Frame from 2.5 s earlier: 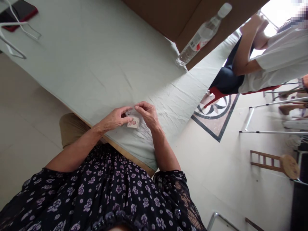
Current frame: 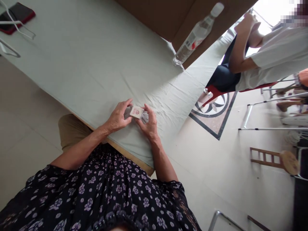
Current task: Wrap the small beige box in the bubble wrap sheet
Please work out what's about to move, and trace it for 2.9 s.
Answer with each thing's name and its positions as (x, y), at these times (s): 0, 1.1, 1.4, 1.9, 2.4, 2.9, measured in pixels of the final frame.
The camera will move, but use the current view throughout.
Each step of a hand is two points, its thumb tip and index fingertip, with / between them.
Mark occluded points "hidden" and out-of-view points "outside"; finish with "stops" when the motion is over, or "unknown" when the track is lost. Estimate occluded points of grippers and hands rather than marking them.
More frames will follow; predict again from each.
bubble wrap sheet: (140, 117) (137, 117) (139, 116) (141, 111) (137, 115) (138, 112)
left hand: (130, 117)/(133, 100) (131, 113)/(133, 107) (132, 115)/(132, 109) (136, 119)/(134, 105) (134, 111)/(135, 109) (139, 117)/(132, 108)
right hand: (135, 118)/(142, 103) (140, 104)/(138, 106) (144, 100)/(142, 103) (154, 86)/(151, 89) (152, 103)/(154, 108) (145, 115)/(143, 117)

